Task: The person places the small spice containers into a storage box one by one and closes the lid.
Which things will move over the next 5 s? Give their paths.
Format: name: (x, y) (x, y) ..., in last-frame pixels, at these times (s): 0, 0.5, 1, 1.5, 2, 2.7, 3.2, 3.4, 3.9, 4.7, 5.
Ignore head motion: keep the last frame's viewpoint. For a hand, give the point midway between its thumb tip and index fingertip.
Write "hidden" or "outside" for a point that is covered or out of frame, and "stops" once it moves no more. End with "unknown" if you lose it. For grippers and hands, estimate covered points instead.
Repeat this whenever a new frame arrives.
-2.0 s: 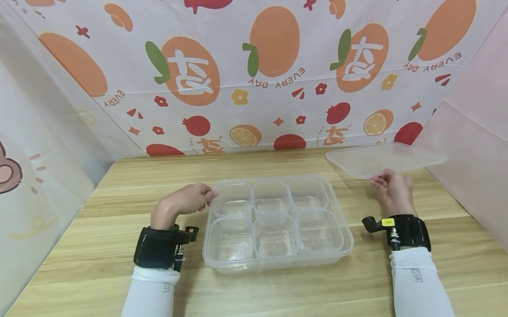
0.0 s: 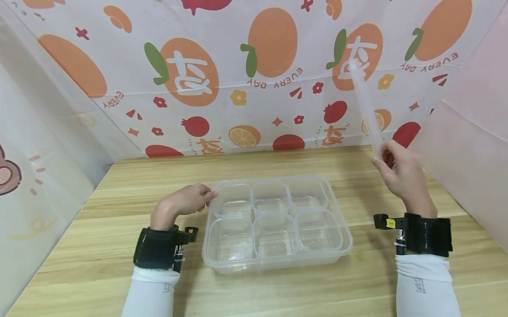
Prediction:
translucent plastic lid: (367, 110) (341, 133) (330, 133) (319, 134) (304, 139) (293, 147) (282, 155) (280, 159) (279, 161) (276, 149) (278, 152)
left hand: (200, 202) (199, 202) (200, 199) (197, 172) (191, 159) (196, 161) (198, 162) (201, 160) (201, 173) (198, 178) (198, 177)
right hand: (365, 158) (353, 171) (342, 171) (332, 172) (324, 177) (308, 188) (301, 194) (300, 197) (298, 194) (320, 148) (333, 143)

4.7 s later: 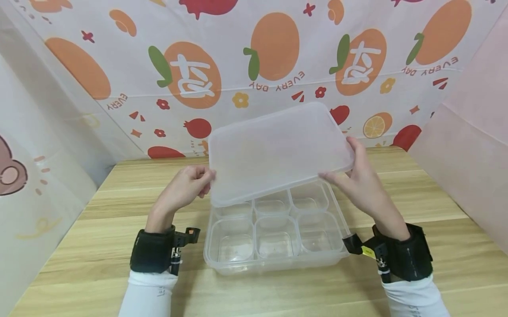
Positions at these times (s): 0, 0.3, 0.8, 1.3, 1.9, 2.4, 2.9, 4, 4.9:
translucent plastic lid: (278, 153) (280, 156) (284, 165) (283, 177) (281, 194) (278, 204) (277, 213) (275, 216) (280, 203)
clear plastic storage box: (276, 226) (276, 226) (276, 226) (276, 226) (276, 226) (276, 226) (276, 226) (276, 226) (281, 213)
left hand: (200, 180) (200, 180) (201, 184) (199, 194) (199, 208) (197, 214) (196, 220) (197, 220) (206, 209)
right hand: (322, 153) (334, 148) (338, 158) (337, 168) (332, 190) (330, 201) (329, 208) (327, 210) (325, 195)

